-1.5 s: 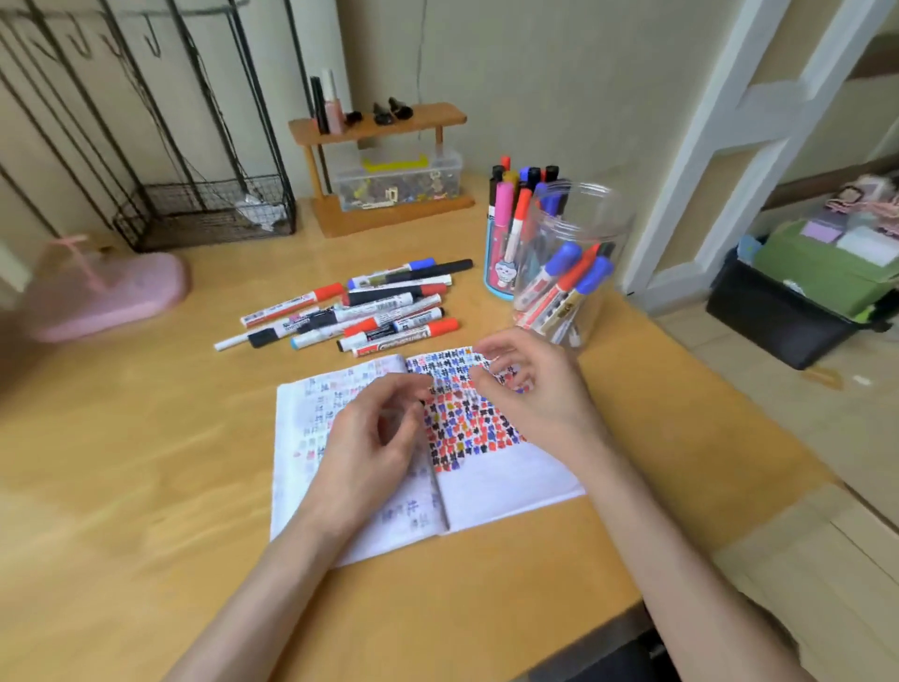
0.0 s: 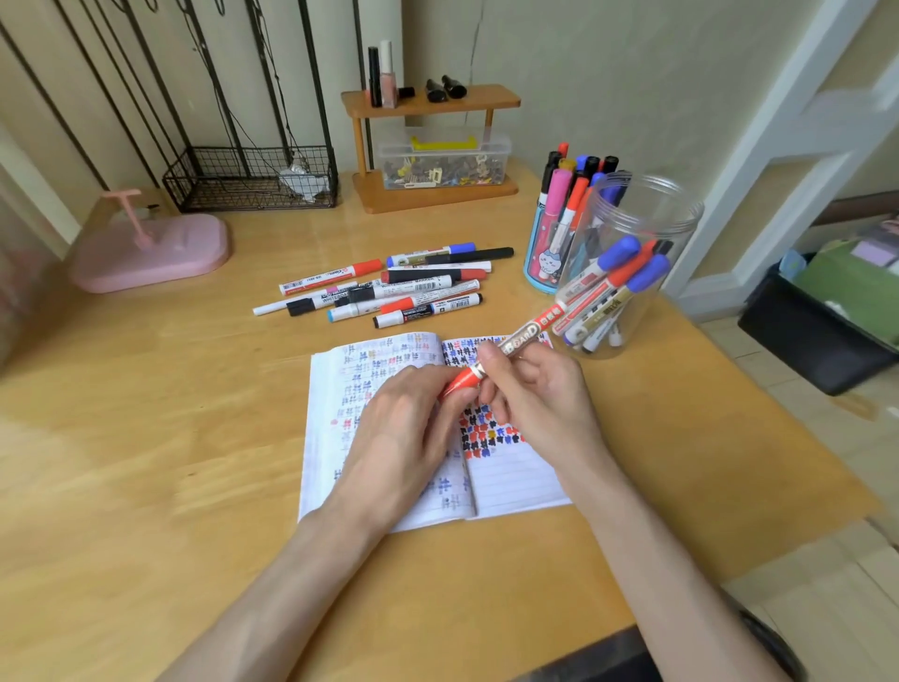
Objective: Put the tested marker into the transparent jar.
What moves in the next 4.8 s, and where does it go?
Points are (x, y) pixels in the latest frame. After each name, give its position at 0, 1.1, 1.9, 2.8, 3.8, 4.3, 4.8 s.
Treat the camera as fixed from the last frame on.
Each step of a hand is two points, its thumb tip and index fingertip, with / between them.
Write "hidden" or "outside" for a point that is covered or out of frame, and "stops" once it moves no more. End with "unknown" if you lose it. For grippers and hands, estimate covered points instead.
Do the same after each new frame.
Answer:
red-capped whiteboard marker: (503, 350) (532, 370) (565, 382) (554, 404) (584, 394) (549, 398) (541, 402)
left hand: (471, 385)/(470, 392) (489, 401)/(469, 396) (457, 374)/(452, 400) (457, 384)/(461, 390) (469, 403)/(469, 381) (481, 414)/(473, 401) (483, 416)/(478, 405)
right hand: (486, 346)/(491, 383) (500, 365)/(499, 399) (536, 374)/(535, 401) (509, 417)/(518, 424) (536, 394)/(542, 399) (547, 386)/(539, 395) (527, 403)/(519, 403)

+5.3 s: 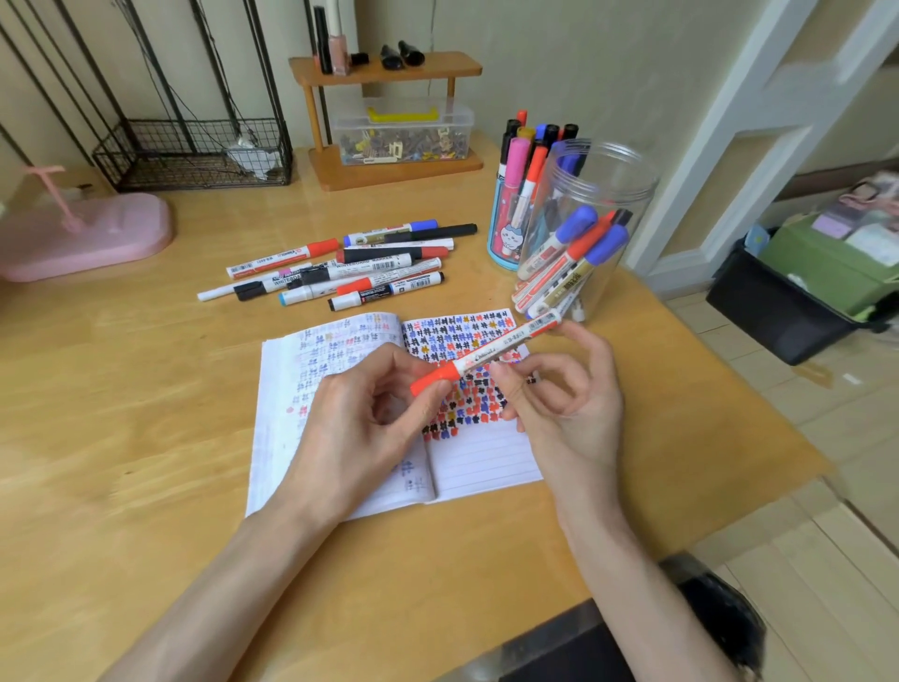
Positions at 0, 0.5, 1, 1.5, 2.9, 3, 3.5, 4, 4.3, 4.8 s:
red-capped whiteboard marker: (486, 353) (488, 357) (663, 129) (576, 183) (571, 246) stops
white marker with black label: (386, 291) (386, 291) (386, 291) (386, 291) (388, 299) (390, 301) (454, 305) (481, 341) (489, 343) (542, 342)
left hand: (444, 384)/(432, 386) (466, 391)/(447, 387) (458, 387)/(463, 380) (450, 383)/(460, 377) (416, 369)/(428, 367) (413, 369)/(428, 368) (400, 345)/(363, 295) (437, 376)/(445, 363) (439, 371)/(444, 391) (423, 377)/(422, 374)
right hand: (499, 368)/(554, 324) (473, 385)/(464, 360) (694, 118)/(706, 118) (606, 141)/(623, 107) (402, 298)/(406, 283) (403, 300)/(405, 288) (469, 303)/(470, 296) (455, 348)/(449, 351) (463, 346)/(456, 357) (508, 344)/(502, 357)

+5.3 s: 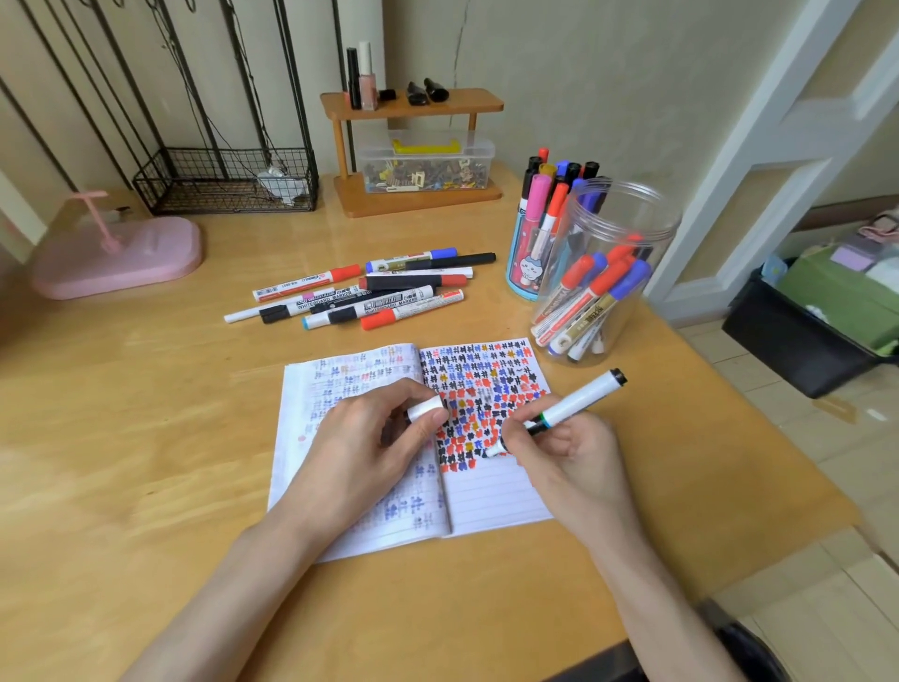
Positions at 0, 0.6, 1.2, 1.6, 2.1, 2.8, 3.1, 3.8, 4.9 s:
white marker with black label: (556, 412) (548, 416) (546, 418) (544, 399) (516, 414) (622, 434) (857, 512) outside hidden
left hand: (442, 410)/(438, 415) (443, 410)/(438, 415) (439, 414)/(442, 391) (444, 413)/(444, 404) (456, 425)/(450, 410) (514, 465)/(519, 437) (633, 531)/(652, 509) (721, 545)/(754, 540) (429, 397)/(450, 393)
right hand: (508, 430)/(512, 431) (499, 433)/(506, 439) (500, 433)/(506, 440) (516, 392)/(509, 390) (496, 414)/(483, 414) (660, 414)/(639, 419) (870, 474)/(851, 505) outside (460, 359)/(465, 343)

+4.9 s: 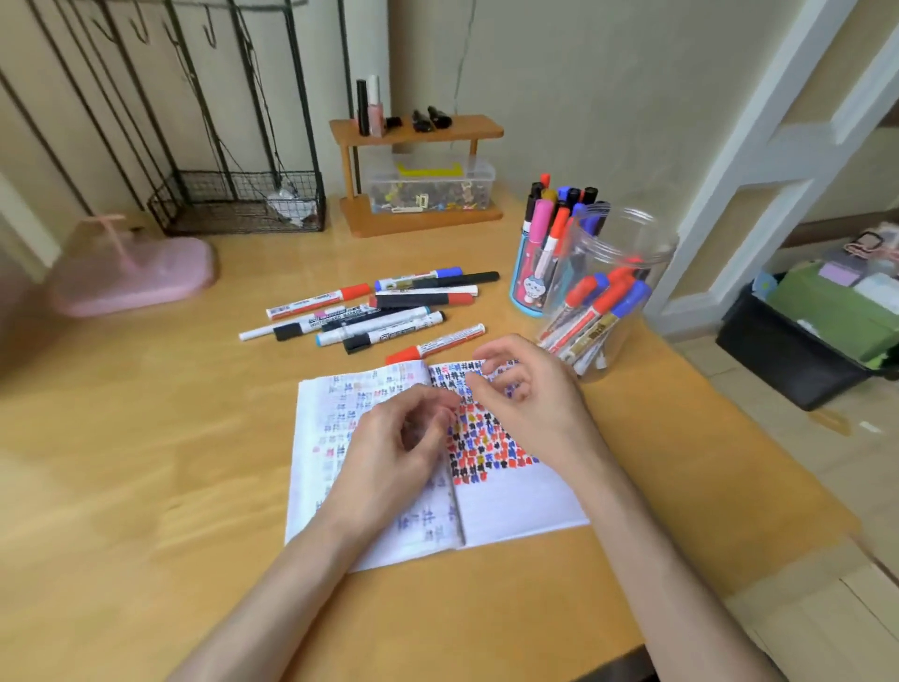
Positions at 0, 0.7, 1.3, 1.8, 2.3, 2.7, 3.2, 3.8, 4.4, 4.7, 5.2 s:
red-capped marker with red stripe: (435, 345) (438, 338) (488, 373) (508, 387) (500, 384) (504, 391) (500, 392) (509, 389) stops
left hand: (441, 412)/(461, 407) (435, 407)/(450, 392) (460, 409)/(457, 399) (466, 411)/(476, 427) (466, 423)/(468, 420) (466, 422)/(463, 428) (464, 420)/(471, 421) (464, 418)/(466, 435) (463, 416)/(454, 436) (462, 416)/(464, 405) (482, 428)/(463, 399)
right hand: (470, 375)/(475, 359) (449, 344)/(449, 334) (488, 372)/(485, 378) (488, 383)/(483, 412) (483, 382)/(489, 414) (474, 388)/(477, 414) (477, 388)/(472, 399) (483, 385)/(480, 405) (483, 379)/(488, 423) (478, 382)/(483, 422) (476, 384)/(484, 414)

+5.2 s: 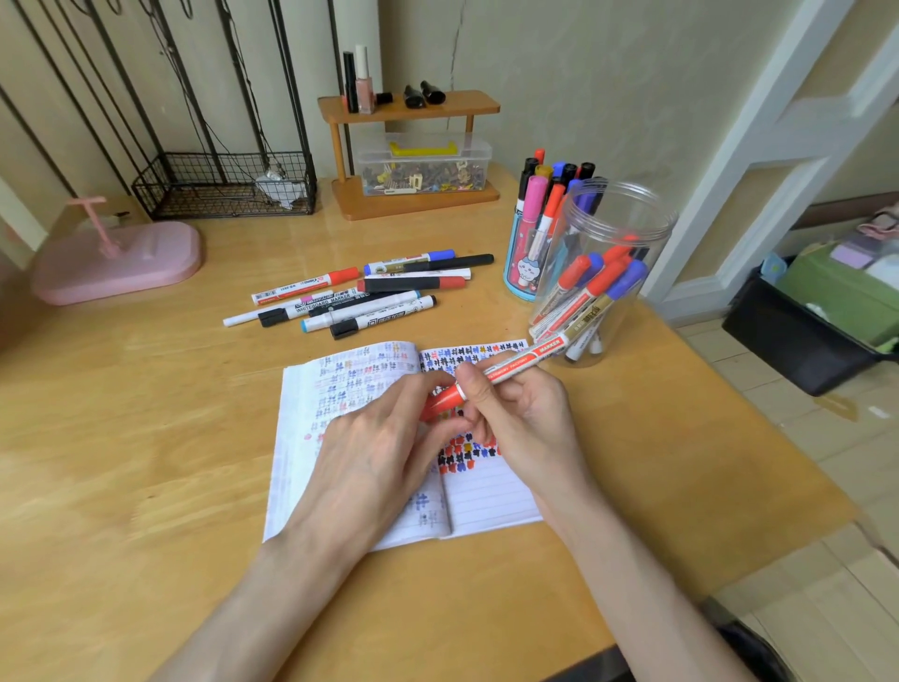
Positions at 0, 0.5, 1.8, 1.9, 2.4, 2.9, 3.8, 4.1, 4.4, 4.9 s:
red-capped marker with red stripe: (496, 375) (497, 376) (537, 384) (542, 399) (549, 422) (539, 427) (543, 424) stops
left hand: (466, 416)/(448, 386) (453, 407)/(451, 427) (428, 393)/(429, 401) (432, 400)/(429, 402) (438, 407)/(431, 409) (438, 408)/(432, 409) (425, 398)/(434, 381) (432, 409)/(437, 383) stops
right hand: (461, 369)/(469, 401) (457, 376)/(462, 401) (501, 381)/(501, 402) (504, 398)/(512, 427) (509, 423)/(516, 440) (501, 429)/(508, 441) (503, 425)/(509, 440) (501, 430)/(506, 442) (506, 427)/(511, 440) (507, 426)/(515, 442)

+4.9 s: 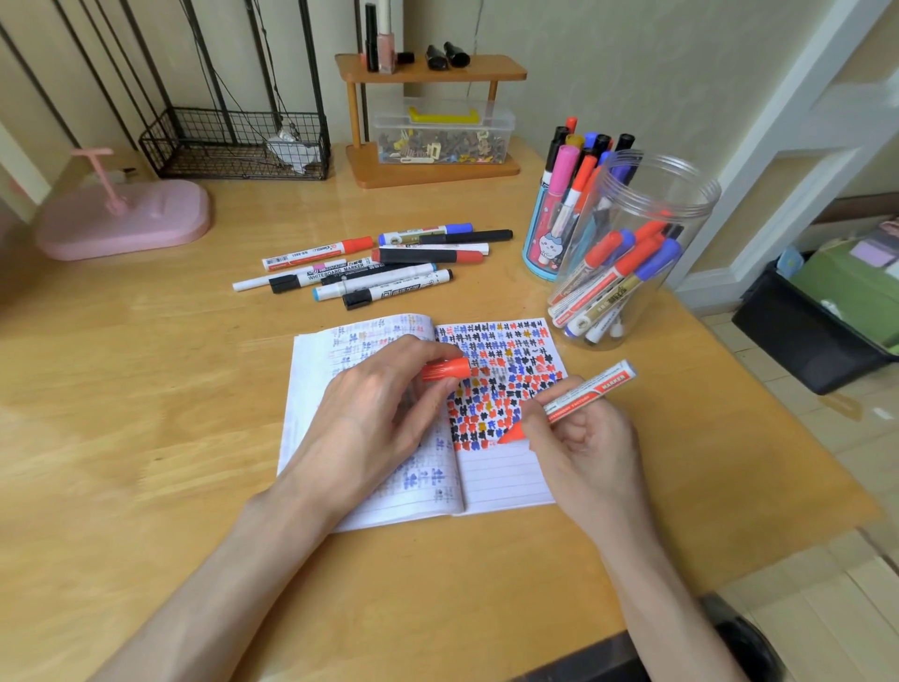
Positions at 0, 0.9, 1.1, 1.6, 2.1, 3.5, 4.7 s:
red-capped marker with red stripe: (567, 404) (595, 393) (601, 393) (571, 392) (542, 399) outside hidden
left hand: (450, 380)/(455, 358) (462, 391)/(471, 367) (471, 404)/(473, 380) (470, 393)/(464, 381) (481, 402)/(476, 384) (770, 511)/(777, 507) (416, 362)/(440, 360)
right hand: (524, 406)/(533, 422) (551, 381)/(556, 394) (562, 380)/(563, 385) (557, 378)/(550, 386) (530, 398)/(521, 400) outside (453, 341)/(458, 326)

